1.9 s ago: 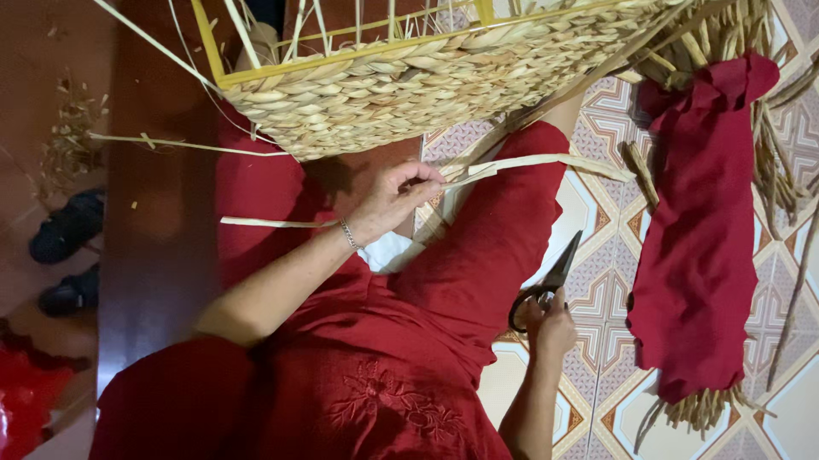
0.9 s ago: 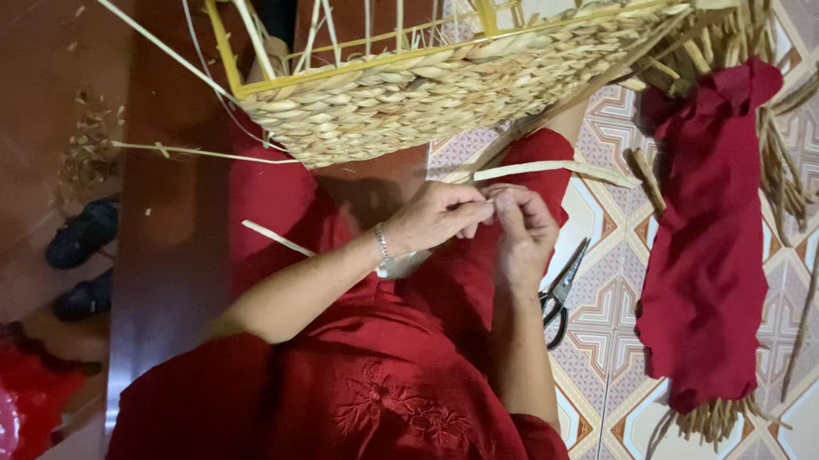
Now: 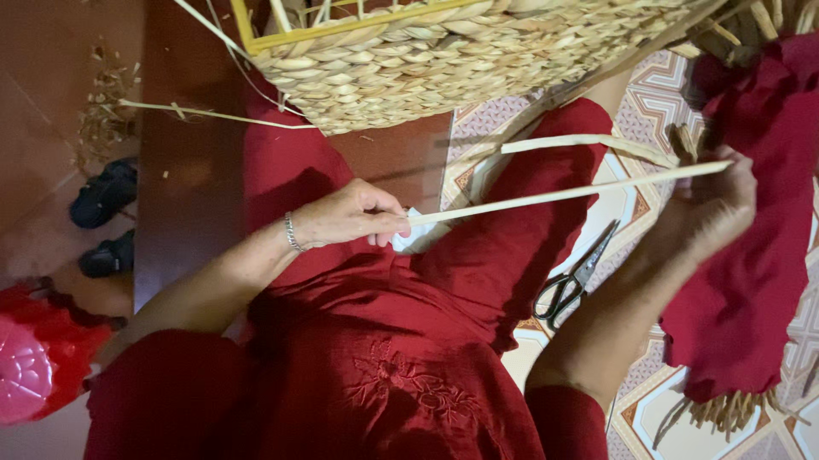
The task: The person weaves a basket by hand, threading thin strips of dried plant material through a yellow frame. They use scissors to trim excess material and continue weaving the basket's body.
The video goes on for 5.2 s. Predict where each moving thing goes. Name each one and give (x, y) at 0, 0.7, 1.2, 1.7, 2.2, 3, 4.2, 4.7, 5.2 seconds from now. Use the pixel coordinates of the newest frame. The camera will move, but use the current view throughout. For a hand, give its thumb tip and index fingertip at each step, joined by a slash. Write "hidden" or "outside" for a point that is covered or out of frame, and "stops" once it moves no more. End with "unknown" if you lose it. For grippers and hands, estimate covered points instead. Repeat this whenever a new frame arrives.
woven basket with yellow frame: (454, 51) (454, 51) (454, 51) (454, 51) outside (460, 17) outside outside outside
dried plant strip: (563, 194) (494, 183) (453, 192) (449, 191) (447, 200) (441, 200) (406, 161) (284, 24) (330, 90)
left hand: (406, 224)/(406, 237) (390, 200)/(392, 204) (349, 180)/(346, 169) (267, 62)/(268, 60) (305, 51)/(312, 25) (331, 98)/(321, 84) (257, 48)/(247, 21) (267, 22)/(268, 25) (266, 20)/(284, 30)
right hand: (739, 158)/(726, 156) (660, 168)/(706, 160) (374, 195)/(369, 188) (367, 191)/(366, 183) (370, 190)/(369, 172) (359, 140)/(364, 144) (334, 87)/(330, 60) (300, 53)/(265, 22) (298, 54)/(261, 31)

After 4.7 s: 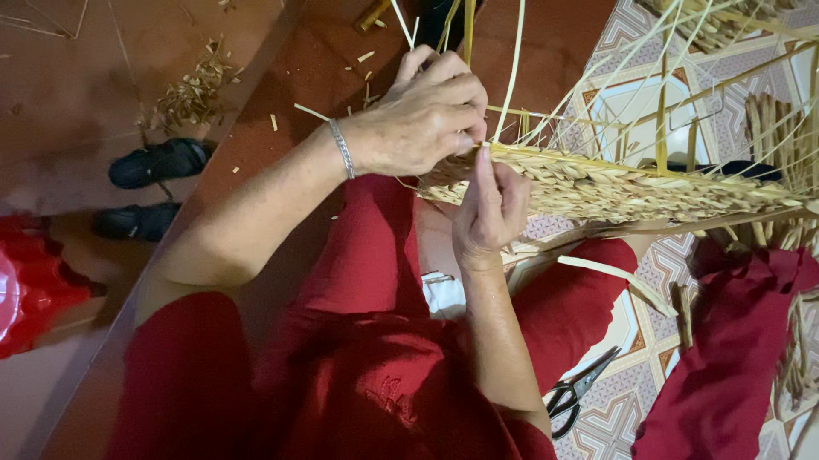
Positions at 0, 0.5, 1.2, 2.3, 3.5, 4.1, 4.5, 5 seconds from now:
woven basket with yellow frame: (614, 134) (611, 130) (619, 124) (615, 123) (623, 122) stops
dried plant strip: (486, 151) (495, 203) (479, 159) (479, 152) (534, 298) (533, 235) (467, 242) (418, 185)
left hand: (475, 144)/(470, 144) (468, 139)/(475, 148) (476, 122)/(467, 123) (439, 141)/(444, 136) (457, 159)/(476, 136) (462, 150)/(481, 110) (473, 145)/(489, 116) (471, 123)/(479, 117)
right hand: (478, 167)/(483, 150) (474, 166)/(472, 151) (476, 159)/(489, 141) (488, 162)/(495, 156) (547, 290)/(541, 272) (541, 258)/(529, 282) (536, 207)/(506, 195) (489, 190)/(485, 148)

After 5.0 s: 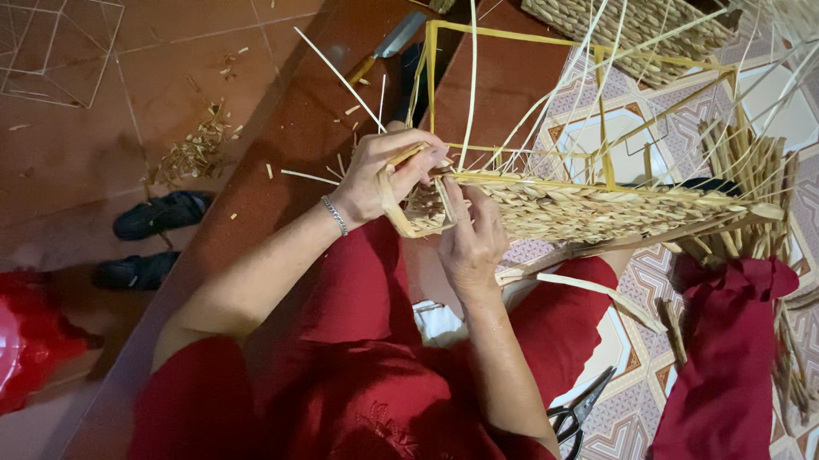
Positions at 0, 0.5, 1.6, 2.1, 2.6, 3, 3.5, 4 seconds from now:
dried plant strip: (394, 215) (426, 198) (427, 181) (458, 170) (441, 202) (460, 239) (453, 219) (485, 240)
left hand: (435, 157)/(442, 152) (450, 160)/(452, 154) (452, 170)/(456, 154) (427, 193)/(457, 146) (444, 183)/(446, 168) (436, 187)/(444, 168) (445, 187)/(448, 177) (432, 183)/(441, 176)
right hand: (460, 216)/(450, 178) (445, 213)/(448, 181) (433, 194)/(452, 185) (448, 206)/(458, 197) (449, 241)/(454, 234) (460, 274)/(469, 274) (457, 264)/(474, 232) (486, 241)/(484, 240)

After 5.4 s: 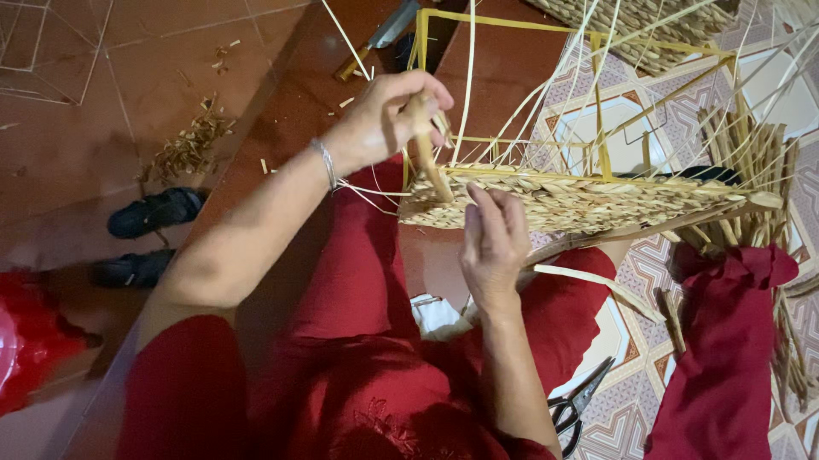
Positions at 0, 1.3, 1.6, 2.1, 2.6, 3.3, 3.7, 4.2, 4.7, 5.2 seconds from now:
dried plant strip: (427, 160) (455, 164) (441, 166) (503, 226) (484, 211) (504, 241) (517, 228) (499, 180) (515, 154) (533, 170)
left hand: (440, 109)/(447, 105) (476, 150)/(467, 154) (465, 133)/(463, 157) (441, 169)/(456, 167) (470, 164)/(463, 157) (464, 142)/(481, 129) (465, 112)/(481, 96) (456, 122)/(488, 96) (474, 133)/(479, 125) (463, 172)/(468, 158)
right hand: (471, 201)/(470, 183) (461, 196)/(471, 180) (464, 183)/(471, 190) (535, 260)/(538, 260) (489, 222)/(499, 204) (522, 249)/(517, 234) (554, 234)/(542, 241) (535, 195)/(524, 212) (470, 203)/(472, 189) (473, 199)/(472, 183)

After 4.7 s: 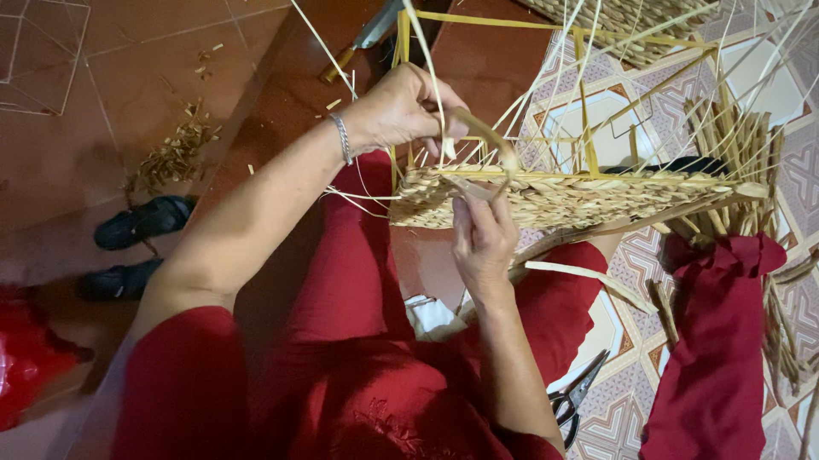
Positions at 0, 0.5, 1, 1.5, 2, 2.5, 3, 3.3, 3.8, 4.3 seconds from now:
dried plant strip: (502, 151) (520, 166) (503, 138) (452, 195) (446, 209) (470, 218) (546, 235) (503, 182) (490, 164) (466, 130)
left hand: (461, 132)/(465, 123) (451, 171)/(456, 157) (449, 171)/(460, 152) (446, 159)/(462, 152) (441, 191)/(444, 166) (442, 190)/(438, 166) (438, 159)/(462, 142) (463, 149)/(473, 104) (458, 135)/(470, 129) (475, 141)/(482, 127)
right hand: (459, 202)/(460, 187) (462, 198)/(460, 182) (456, 182)/(463, 184) (443, 250)/(449, 247) (439, 236)/(449, 216) (471, 225)/(479, 221) (552, 258)/(546, 240) (511, 218)/(502, 231) (513, 181)/(488, 180) (472, 201)/(480, 179)

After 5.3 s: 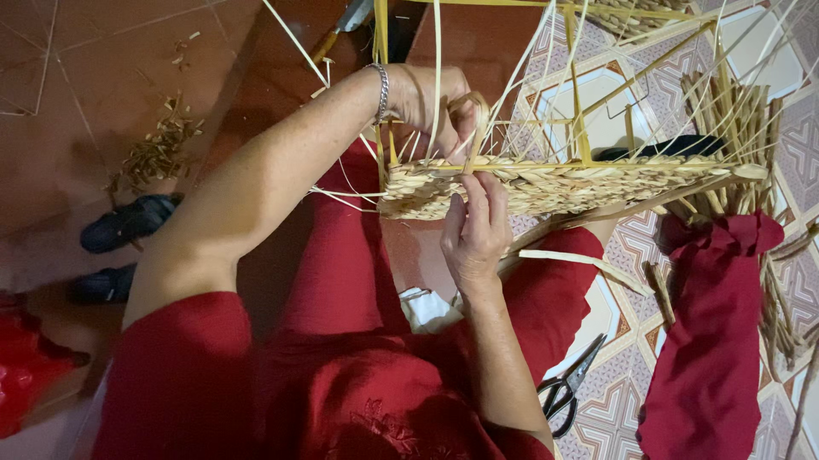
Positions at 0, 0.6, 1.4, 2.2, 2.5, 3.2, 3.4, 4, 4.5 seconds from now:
dried plant strip: (479, 121) (467, 121) (487, 203) (469, 201) (461, 266) (472, 173) (479, 155) (462, 151) (490, 175)
left hand: (446, 157)/(451, 146) (451, 157)/(459, 153) (471, 146)/(464, 149) (466, 127)/(459, 141) (453, 107)/(460, 113) (462, 135)/(475, 92) (459, 129)/(476, 114) (458, 140)/(468, 135) (468, 153)/(471, 140)
right hand: (460, 195)/(468, 174) (461, 177)/(472, 182) (496, 236)/(515, 216) (473, 204)/(479, 217) (469, 244)/(465, 227) (483, 214)/(478, 234) (497, 183)/(491, 212) (464, 195)/(472, 177) (468, 194)/(469, 177)

